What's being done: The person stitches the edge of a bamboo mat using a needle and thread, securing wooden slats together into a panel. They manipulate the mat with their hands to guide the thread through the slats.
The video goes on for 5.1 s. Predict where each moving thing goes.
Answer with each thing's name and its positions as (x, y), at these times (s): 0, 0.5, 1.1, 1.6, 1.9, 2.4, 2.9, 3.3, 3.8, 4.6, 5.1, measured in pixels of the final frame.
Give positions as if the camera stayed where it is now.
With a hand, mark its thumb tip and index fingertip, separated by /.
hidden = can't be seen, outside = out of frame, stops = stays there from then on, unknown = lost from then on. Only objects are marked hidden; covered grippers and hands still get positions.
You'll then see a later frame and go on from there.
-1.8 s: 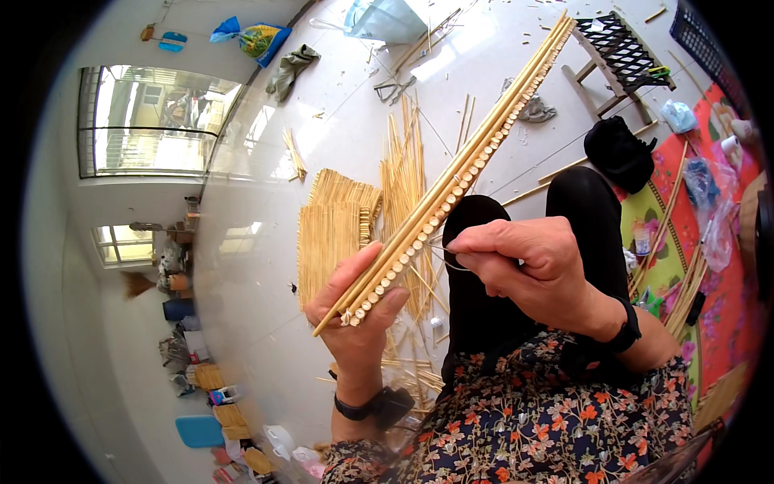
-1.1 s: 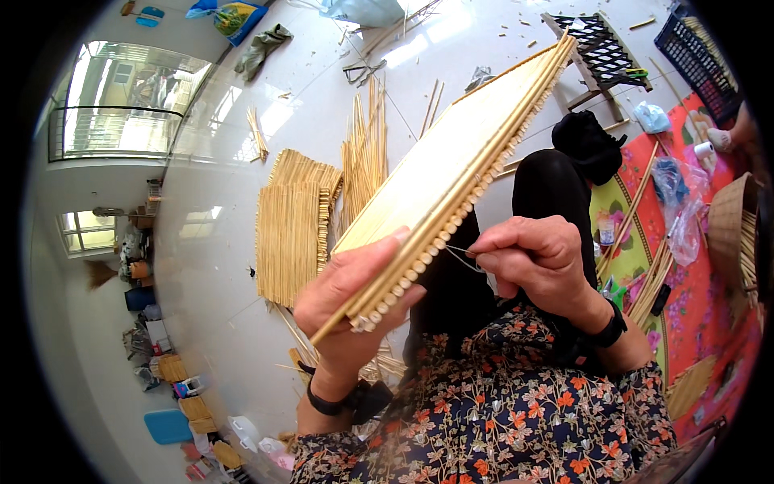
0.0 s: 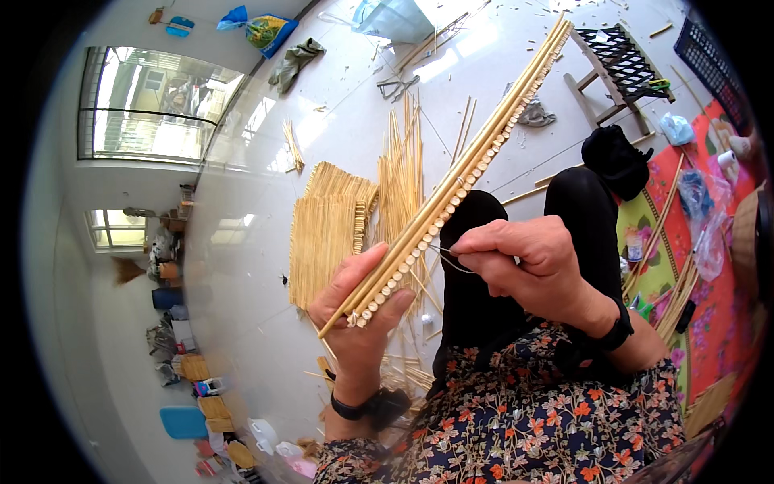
bamboo slat mat panel: (450, 177) (469, 188) (472, 207) (476, 206) (479, 206) (487, 214) (472, 211) (479, 202) (493, 205) stops
needle with white thread: (441, 250) (468, 275) (510, 294) (524, 295) (521, 296) (541, 307) (519, 308) (505, 309) (474, 306) (430, 301) (381, 319)
left hand: (410, 291)/(372, 246) (443, 315)/(415, 270) (482, 323)/(465, 288) unknown
right hand: (470, 259)/(460, 249) (477, 274)/(465, 267) (517, 274)/(511, 278) (528, 273)/(524, 280) (524, 270)/(514, 262) (547, 256)/(516, 252) (562, 257)/(557, 235) (494, 276)/(484, 266) (465, 293)/(452, 279) (462, 305)/(439, 300) (461, 308)/(438, 292)

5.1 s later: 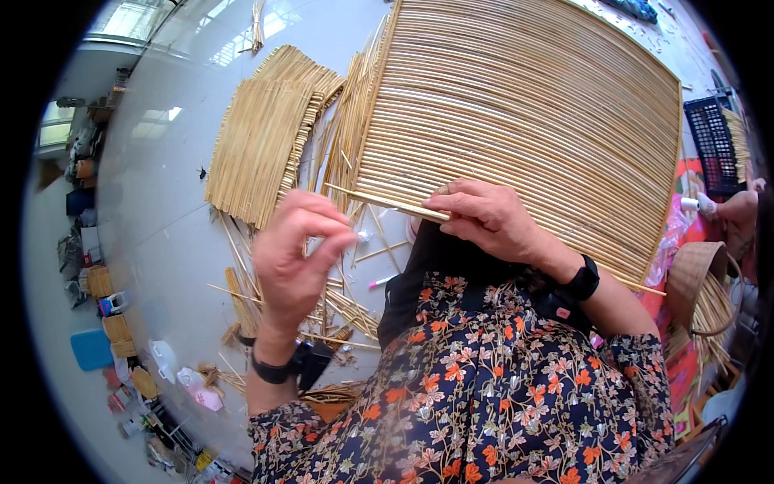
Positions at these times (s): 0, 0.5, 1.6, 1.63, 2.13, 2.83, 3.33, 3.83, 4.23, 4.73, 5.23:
bamboo slat mat panel: (522, 131) (521, 132) (555, 122) (554, 119) (552, 128) (551, 137) (550, 136) (549, 135) (550, 133) (543, 132) (536, 131)
needle with white thread: (360, 225) (431, 232) (729, 347) (731, 346) (567, 292) (509, 236) (505, 234) (504, 234) (504, 233) (505, 237) (510, 223)
left hand: (356, 231)/(342, 229) (411, 235)/(394, 218) (473, 196)/(489, 203) (471, 200)/(487, 209) (467, 216)/(474, 230) (470, 215)/(481, 230) unknown
right hand: (448, 232)/(428, 206) (453, 242)/(451, 241) (721, 375)/(716, 355) (715, 373)/(712, 353) (614, 319)/(617, 322) (529, 249)/(529, 240) (529, 257)/(521, 237) (529, 258)/(520, 236) (528, 258)/(519, 238) (525, 252)/(522, 245) (524, 223)/(532, 219)

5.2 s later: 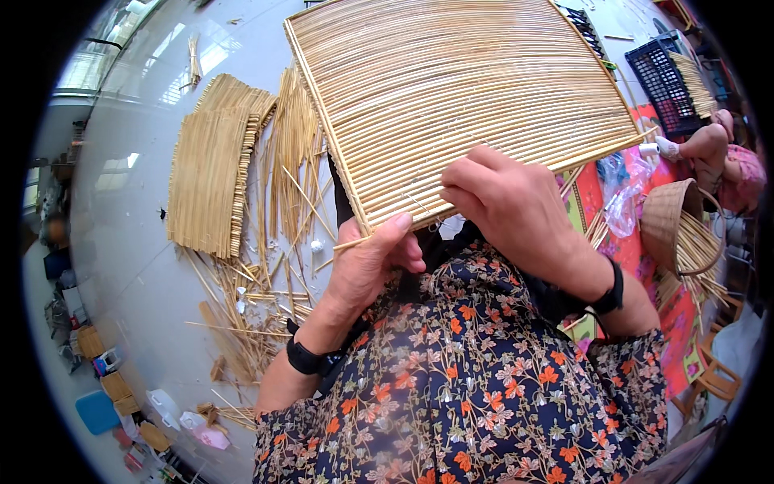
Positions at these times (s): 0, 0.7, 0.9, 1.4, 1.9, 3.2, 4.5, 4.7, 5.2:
bamboo slat mat panel: (450, 99) (445, 113) (445, 107) (452, 111) (453, 123) (446, 92) (414, 153) (410, 148) (468, 82)
needle with white thread: (440, 201) (355, 113) (403, 161) (421, 208) (421, 227) (410, 184) (459, 122) (452, 123) (475, 133)
left hand: (403, 214)/(415, 218) (389, 224)/(397, 228) (390, 227)/(396, 231) (385, 241)/(388, 261) (386, 247)/(389, 262) (360, 248)/(335, 223) (416, 202)/(405, 137) (414, 193)/(399, 129) (490, 211)/(493, 157)
right hand: (448, 197)/(458, 191) (312, 35)/(309, 54) outside (441, 215)/(440, 211) (447, 244)/(439, 235) (429, 192)/(437, 190) (462, 184)/(403, 91) (456, 170)/(371, 80) (561, 204)/(577, 158)

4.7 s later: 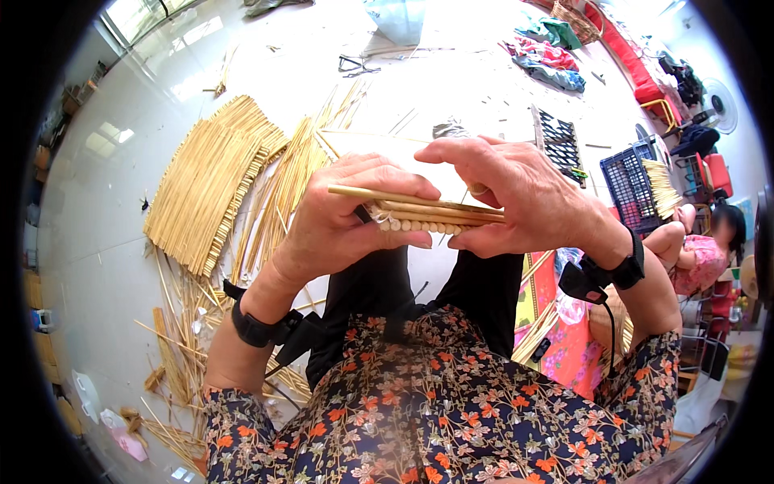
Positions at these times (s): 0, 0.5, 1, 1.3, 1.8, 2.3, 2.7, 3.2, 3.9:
bamboo slat mat panel: (433, 211) (478, 173) (496, 187) (497, 186) (489, 185) (479, 184) (513, 179) (532, 164) (529, 155)
needle with white thread: (460, 201) (475, 211) (483, 281) (477, 295) (509, 284) (503, 327) (512, 289) (472, 186) (461, 173)
left hand: (425, 245)/(431, 195) (475, 272)/(486, 230) (474, 287)/(494, 266) (475, 292)/(499, 271) (468, 289)/(493, 274) (464, 288)/(487, 278) (468, 247)/(495, 209) (466, 172)/(481, 124) (460, 161)/(469, 114)
right hand: (458, 235)/(424, 155) (529, 271)/(545, 237) (491, 282)/(484, 269) (480, 295)/(473, 285) (533, 280)/(528, 280) (542, 319)/(538, 326) (536, 270)/(536, 266) (514, 209)/(509, 200) (504, 196)/(500, 186)

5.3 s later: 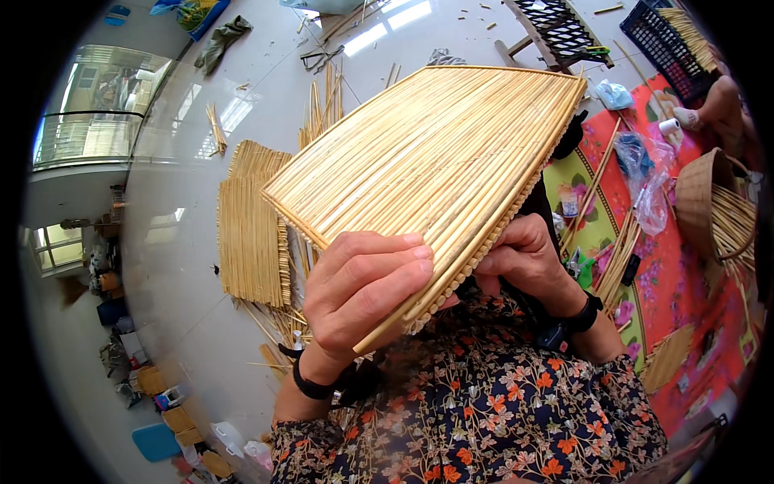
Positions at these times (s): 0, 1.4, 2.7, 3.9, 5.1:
bamboo slat mat panel: (429, 163) (382, 99) (383, 99) (397, 105) (454, 156)
needle with white thread: hidden (359, 131) (344, 133) (359, 148) (437, 239)
left hand: (445, 294)/(425, 258) (340, 135)/(307, 116) (321, 140)/(295, 121) (344, 157)/(323, 149) (412, 235)/(404, 209)
right hand: (474, 259)/(462, 259) (378, 135)/(377, 146) (369, 142)/(361, 142) (382, 149)/(368, 148) (446, 235)/(435, 236)

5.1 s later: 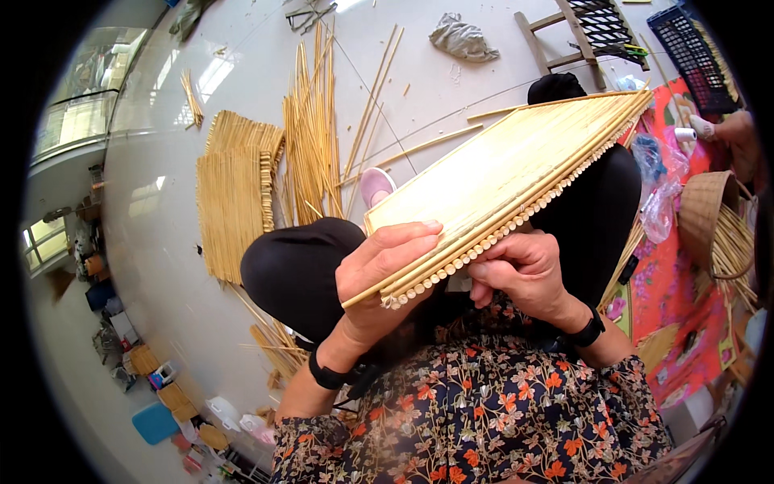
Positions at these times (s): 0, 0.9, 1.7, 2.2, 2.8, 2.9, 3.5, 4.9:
bamboo slat mat panel: (496, 175) (482, 187) (478, 182) (477, 179) (484, 177) (484, 177) (488, 187) (501, 172)
left hand: (438, 263)/(433, 239) (443, 278)/(439, 252) (444, 273)/(439, 243) (442, 263)/(442, 239) (446, 263)/(445, 233) (447, 262)/(447, 234) (458, 268)/(460, 243) (440, 241)/(438, 218)
right hand: (476, 265)/(464, 265) (477, 274)/(468, 270) (482, 268)/(468, 261) (477, 266)/(466, 259) (473, 265)/(465, 254) (473, 265)/(467, 254) (482, 268)/(497, 256) (479, 241)/(477, 239)

